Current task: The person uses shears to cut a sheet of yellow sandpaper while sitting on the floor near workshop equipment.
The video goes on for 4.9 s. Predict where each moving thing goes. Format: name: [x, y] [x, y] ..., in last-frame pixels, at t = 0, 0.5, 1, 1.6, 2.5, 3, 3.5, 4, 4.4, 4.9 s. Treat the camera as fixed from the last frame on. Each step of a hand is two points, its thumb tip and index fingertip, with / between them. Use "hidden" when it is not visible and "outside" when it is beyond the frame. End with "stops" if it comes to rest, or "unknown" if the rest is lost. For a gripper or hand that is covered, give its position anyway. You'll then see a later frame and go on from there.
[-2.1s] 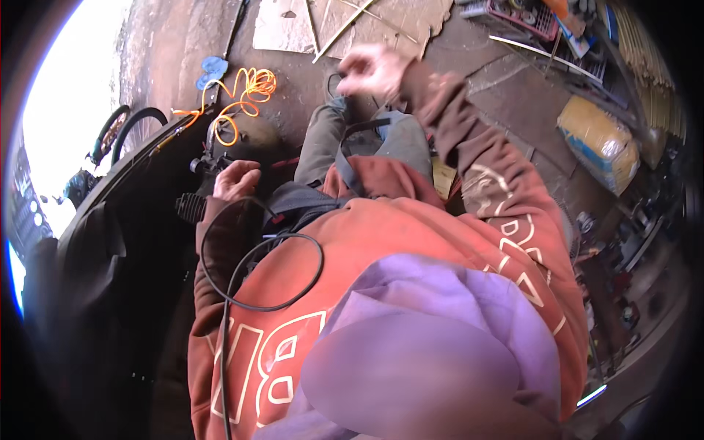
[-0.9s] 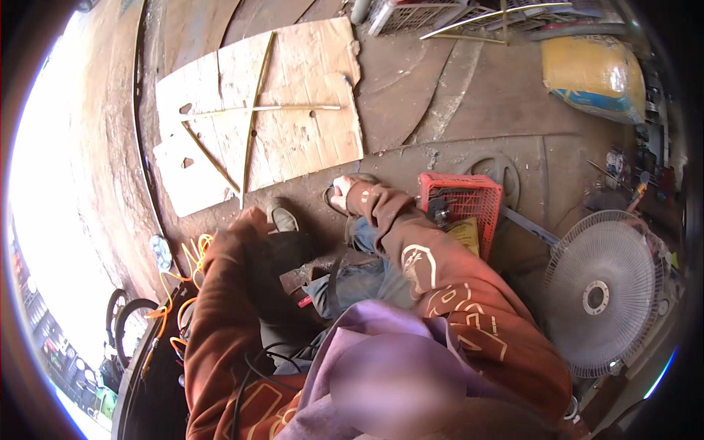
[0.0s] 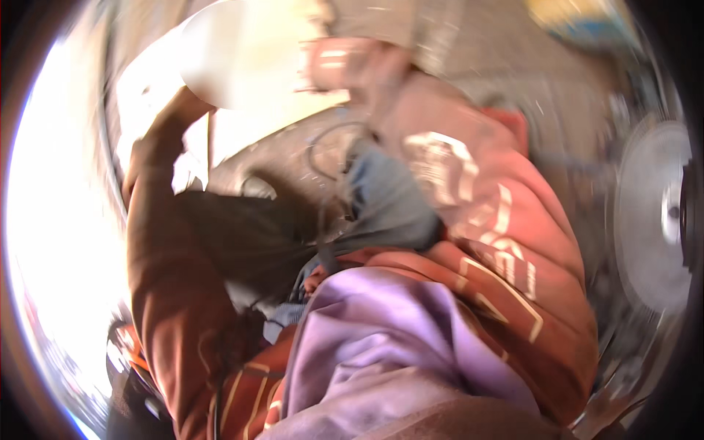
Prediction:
stack of yellow-backed sandpaper sheets: [486, 209] [486, 209] [486, 209] [494, 218] [250, 14] [175, 92] [188, 89] [174, 97] [99, 195] [101, 243]
red plastic basket with angle grinder: [506, 130] [506, 130] [506, 130] [506, 130] [506, 130] [506, 130] [495, 190] [480, 174] stops
pedestal fan: [660, 214] [660, 214] [660, 214] [660, 214] [660, 214] [660, 214] [660, 214] [660, 214] [641, 219] [639, 221]
left hand: [208, 103]/[208, 92] [183, 109]/[180, 105] [183, 110]/[180, 104] [187, 108]/[186, 101] [134, 86]/[160, 59] [154, 70]/[163, 65] [163, 72]/[167, 73] [145, 88]/[149, 92] [79, 199]/[92, 197] [79, 254]/[92, 248]
right hand: [281, 98]/[282, 84] [263, 63]/[275, 33] [456, 181]/[469, 179] [480, 188]/[484, 189] [326, 5]/[336, 13] [450, 95]/[465, 98] [424, 186]/[428, 178] [533, 173]/[534, 182] [568, 151]/[568, 156] [566, 160]/[567, 164]

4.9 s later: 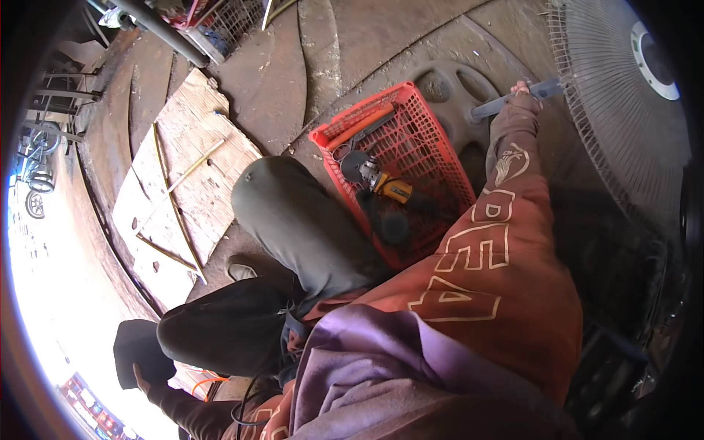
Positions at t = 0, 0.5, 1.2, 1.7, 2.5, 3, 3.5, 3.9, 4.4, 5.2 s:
stack of yellow-backed sandpaper sheets: [141, 352] [127, 340] [127, 316] [85, 277] [138, 272] [147, 263] [147, 248] [147, 236] [128, 236] [128, 239]
pedestal fan: [625, 93] [621, 85] [619, 79] [641, 115] stops
left hand: [129, 363]/[139, 358] [116, 348]/[127, 343] [124, 329]/[126, 325] [81, 256]/[81, 248] [98, 264]/[100, 241] [115, 253]/[116, 244] [133, 245]/[136, 242] [140, 242]/[128, 244] [122, 225]/[129, 211] [116, 229]/[122, 217]
right hand: [518, 81]/[523, 84] [523, 77]/[527, 79] [491, 85]/[498, 85] [385, 18]/[376, 16] [124, 182]/[147, 185] [138, 195]/[133, 176] [160, 193]/[130, 174] [164, 189]/[152, 151] [151, 211]/[137, 191] [142, 211]/[147, 176]

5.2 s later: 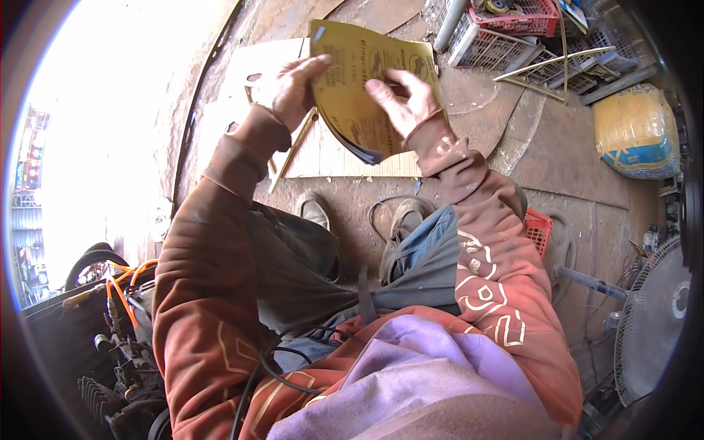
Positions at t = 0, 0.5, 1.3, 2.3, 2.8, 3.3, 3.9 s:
stack of yellow-backed sandpaper sheets: [365, 88] [380, 104] [374, 108] [366, 111] stops
left hand: [325, 61]/[336, 62] [357, 91]/[369, 82] [343, 87]/[357, 80] [356, 94]/[362, 75] [347, 92]/[358, 79] [356, 94]/[361, 81] [355, 94]/[361, 79]
right hand: [372, 87]/[388, 71] [364, 103]/[369, 77] [367, 106]/[365, 82] [362, 110]/[363, 84] stops

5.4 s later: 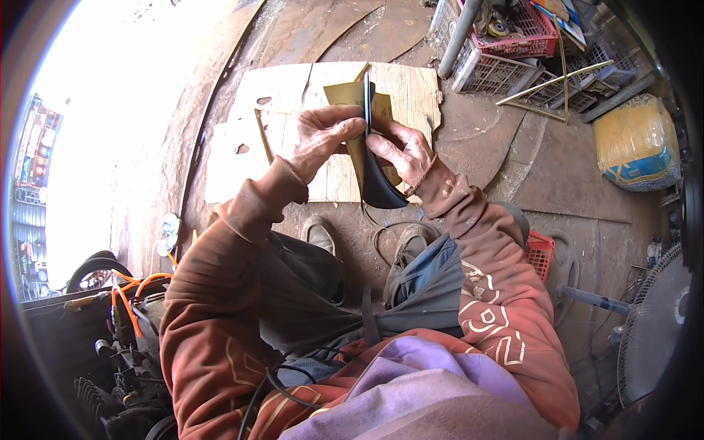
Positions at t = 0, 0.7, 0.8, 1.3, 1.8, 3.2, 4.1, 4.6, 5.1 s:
left hand: [360, 123]/[364, 114] [360, 129]/[363, 117] [359, 128]/[364, 117] [349, 122]/[351, 92] [359, 128]/[362, 116] [347, 123]/[357, 121] [353, 126]/[349, 126] [358, 124]/[363, 126] [369, 139]/[368, 127]
right hand: [372, 140]/[366, 117] [371, 140]/[363, 119] [371, 141]/[365, 119] [374, 136]/[367, 115] [371, 143]/[367, 117] [370, 145]/[365, 117] [359, 156]/[366, 119] [386, 142]/[385, 138] [377, 140]/[375, 129]

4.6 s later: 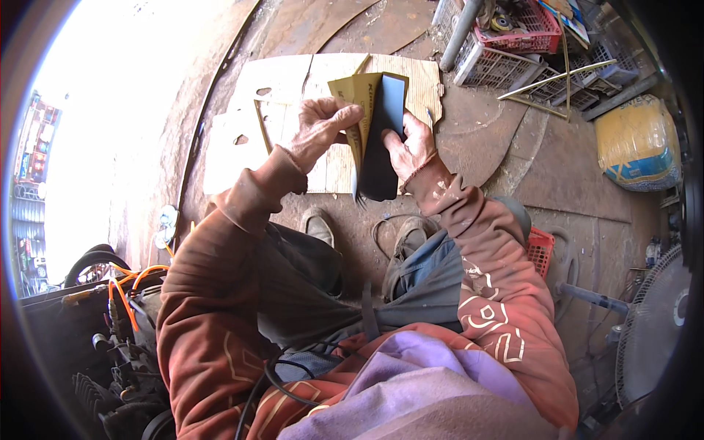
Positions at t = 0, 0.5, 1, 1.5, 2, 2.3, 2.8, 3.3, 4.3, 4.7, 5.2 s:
stack of yellow-backed sandpaper sheets: [372, 130] [373, 137] [373, 137] [350, 124] [403, 101] [398, 106] [332, 90] [344, 96] [365, 97] [365, 111] [374, 137]
single blue-grey sandpaper sheet: hidden hidden hidden hidden hidden hidden [516, 158] [496, 283] hidden hidden [536, 243]
left hand: [360, 114]/[366, 116] [372, 128]/[370, 117] [367, 127]/[370, 120] [334, 111]/[334, 104] [319, 87]/[316, 65] [320, 110]/[311, 89] [300, 77]/[288, 72] [306, 73]/[300, 72] [315, 51]/[321, 43] [322, 105]/[322, 97] [343, 145]/[338, 136]
right hand: [389, 132]/[387, 129] [379, 130]/[377, 119] [377, 131]/[376, 117] [365, 122]/[359, 118] [360, 123]/[360, 107] [377, 128]/[373, 108] [561, 224]/[564, 211] [507, 312]/[508, 312] [470, 101]/[476, 91] [420, 119]/[422, 110] [408, 148]/[412, 137]

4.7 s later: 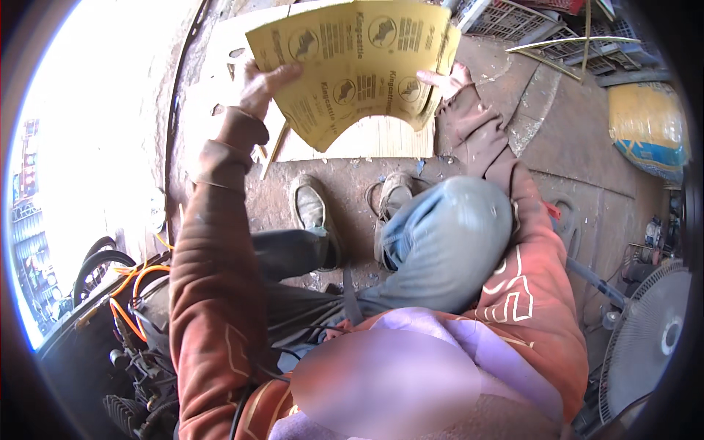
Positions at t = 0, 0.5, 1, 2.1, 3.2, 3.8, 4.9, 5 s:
stack of yellow-backed sandpaper sheets: [352, 68] [364, 93] [366, 82] [283, 86] [332, 169] [333, 158] stops
left hand: [296, 68]/[297, 58] [329, 105]/[323, 94] [322, 94]/[321, 90] [271, 95]/[277, 92] [234, 114]/[258, 65] [255, 99]/[271, 77] [304, 115]/[321, 107] [299, 116]/[316, 105]
right hand: [418, 74]/[421, 63] [404, 103]/[409, 91] [428, 80]/[426, 81] [291, 133]/[317, 70] [352, 79]/[352, 35] [344, 92]/[363, 49] [333, 90]/[361, 36] [331, 93]/[352, 49]

